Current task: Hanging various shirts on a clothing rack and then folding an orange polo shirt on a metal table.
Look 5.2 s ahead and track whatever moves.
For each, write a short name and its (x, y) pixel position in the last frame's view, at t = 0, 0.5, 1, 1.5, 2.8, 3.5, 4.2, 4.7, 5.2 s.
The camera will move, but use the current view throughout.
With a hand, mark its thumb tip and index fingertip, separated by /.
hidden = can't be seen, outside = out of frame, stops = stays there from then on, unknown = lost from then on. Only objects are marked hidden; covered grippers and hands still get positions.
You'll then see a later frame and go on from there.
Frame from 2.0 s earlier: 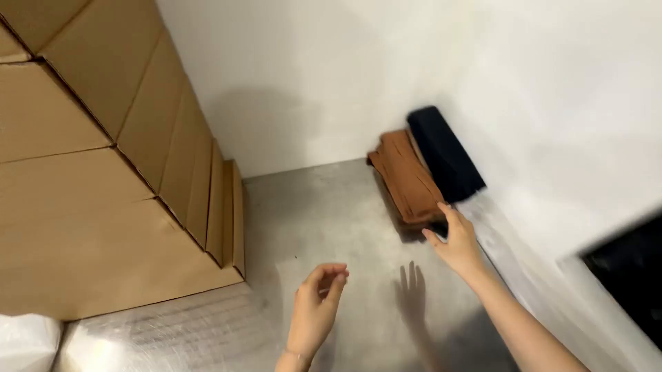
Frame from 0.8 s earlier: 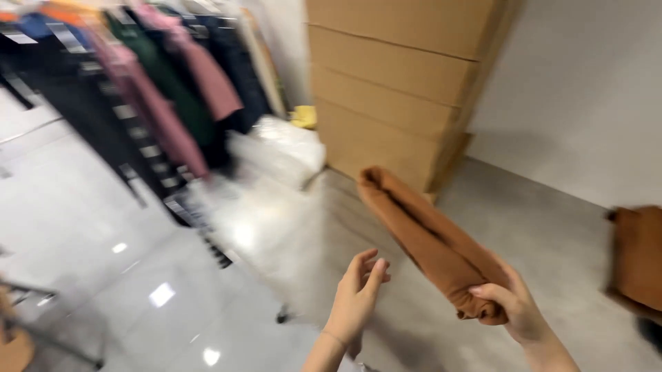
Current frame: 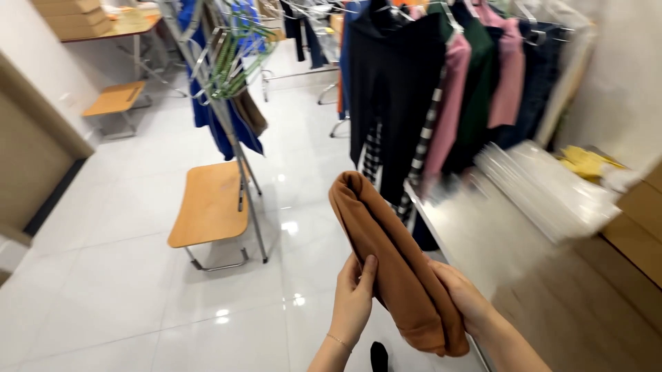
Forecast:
brown T-shirt: (398, 263) (337, 152) (319, 143) (318, 117) (314, 83) (328, 136) (314, 141) (285, 140) (246, 140)
left hand: (372, 256)/(372, 274) (318, 167)/(317, 180) (254, 149)/(266, 148) (294, 148)/(266, 130) (298, 72)/(297, 86) (330, 114)/(315, 108) (306, 114)/(306, 121) (227, 157)/(232, 139) (235, 143)/(239, 136)
right hand: (424, 260)/(403, 268) (384, 160)/(379, 157) (379, 105)/(380, 115) (328, 73)/(326, 82) (337, 160)/(334, 158) (313, 112)/(311, 114) (325, 133)/(319, 130) (302, 114)/(300, 114) (251, 40)/(254, 43)

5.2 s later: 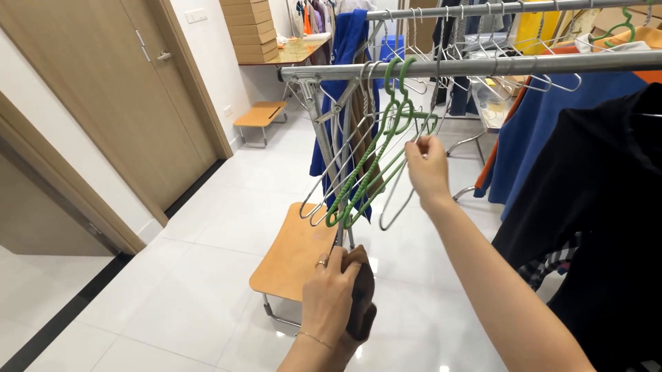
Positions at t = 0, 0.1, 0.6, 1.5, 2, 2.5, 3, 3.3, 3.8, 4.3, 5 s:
brown T-shirt: (360, 295) (358, 309) (388, 327) (451, 357) (419, 367) (449, 354) (552, 323) (621, 244) (586, 253) (561, 235) (561, 235)
gray wire hanger: (412, 170) (433, 170) (528, 339) (530, 344) (466, 325) (533, 308) (647, 228) outside (651, 120) (651, 129) (651, 129)
left hand: (343, 277)/(352, 272) (342, 280)/(355, 279) (354, 265)/(375, 254) (464, 292)/(449, 284) (406, 297)/(396, 293) (428, 278)/(418, 279) (435, 237)/(420, 213) (538, 209)/(531, 184) (560, 244)/(561, 225) outside unknown
right hand: (410, 143)/(413, 148) (424, 148)/(432, 138) outside/(557, 358) outside/(537, 352) outside (608, 347)/(601, 344) outside outside outside outside unknown

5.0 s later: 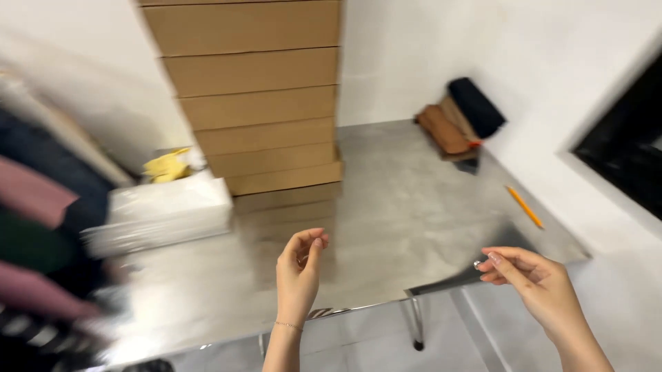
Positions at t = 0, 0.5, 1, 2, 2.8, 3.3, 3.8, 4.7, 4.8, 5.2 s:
brown T-shirt: (442, 129) (442, 129) (442, 129) (448, 133) (366, 297) outside outside outside outside outside
left hand: (316, 241)/(325, 235) (423, 185)/(429, 183) (433, 156)/(435, 156) (395, 180)/(392, 179) (356, 295)/(343, 287) outside outside unknown
right hand: (493, 257)/(483, 253) (548, 227)/(535, 226) (502, 191)/(495, 193) (456, 154)/(454, 146) (419, 302)/(371, 273) outside outside outside outside unknown

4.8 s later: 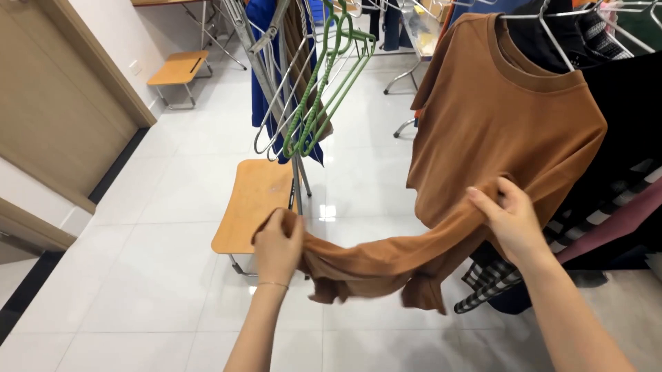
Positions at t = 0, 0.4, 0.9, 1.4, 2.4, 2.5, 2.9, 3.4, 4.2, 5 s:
brown T-shirt: (388, 263) (379, 240) (330, 266) (373, 289) (360, 308) (360, 309) (349, 253) (315, 217) (314, 271) (354, 249)
green plastic hanger: (333, 83) (333, 83) (333, 83) (333, 83) (333, 83) (333, 83) (333, 83) (332, 66) (428, 264) (436, 233)
left hand: (300, 219)/(292, 227) (387, 243)/(367, 225) (284, 203)/(307, 207) (396, 288)/(378, 240) (361, 264)/(364, 240) (356, 247)/(351, 229) (339, 242)/(339, 249) (287, 202)/(295, 204) (277, 232)/(288, 225) (350, 222)/(352, 188)
right hand: (470, 191)/(472, 193) (376, 226)/(371, 227) (406, 289)/(398, 289) (369, 228)/(379, 248) (365, 254)/(365, 262) (362, 253)/(360, 259) (370, 203)/(366, 203) (318, 86)/(327, 91) (478, 334)/(454, 305) (452, 301)/(426, 279)

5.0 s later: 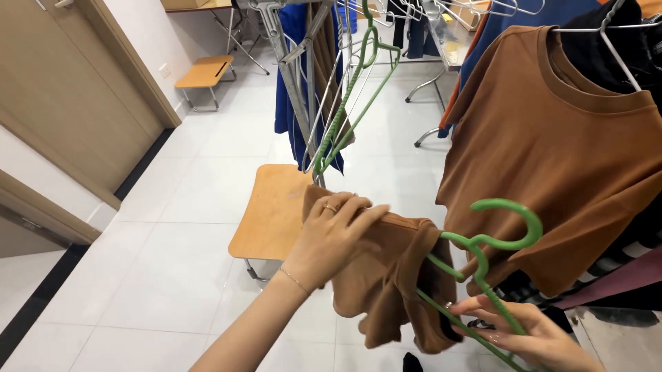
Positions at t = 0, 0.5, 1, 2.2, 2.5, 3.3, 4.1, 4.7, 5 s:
brown T-shirt: (388, 279) (364, 295) (373, 310) (522, 158) (500, 169) (491, 152) stops
green plastic hanger: (476, 263) (447, 252) (446, 264) (560, 7) (541, 22) (535, 39) stops
left hand: (379, 243)/(383, 208) (321, 231)/(317, 235) (336, 267)/(339, 253) (535, 107)/(517, 84) (538, 141)/(529, 123) (601, 264)/(614, 250) unknown
right hand: (489, 337)/(458, 309) (485, 336)/(485, 329) (470, 302)/(489, 284) (560, 93)/(552, 76) (532, 117)/(538, 80) outside unknown

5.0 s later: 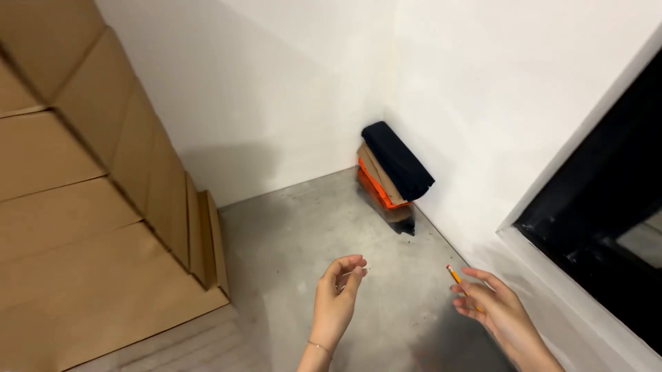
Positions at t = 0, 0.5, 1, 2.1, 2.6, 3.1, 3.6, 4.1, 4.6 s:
left hand: (357, 269)/(364, 262) (342, 250)/(345, 244) (333, 274)/(334, 268) unknown
right hand: (466, 283)/(460, 272) (411, 176)/(415, 191) (421, 160)/(426, 165) unknown

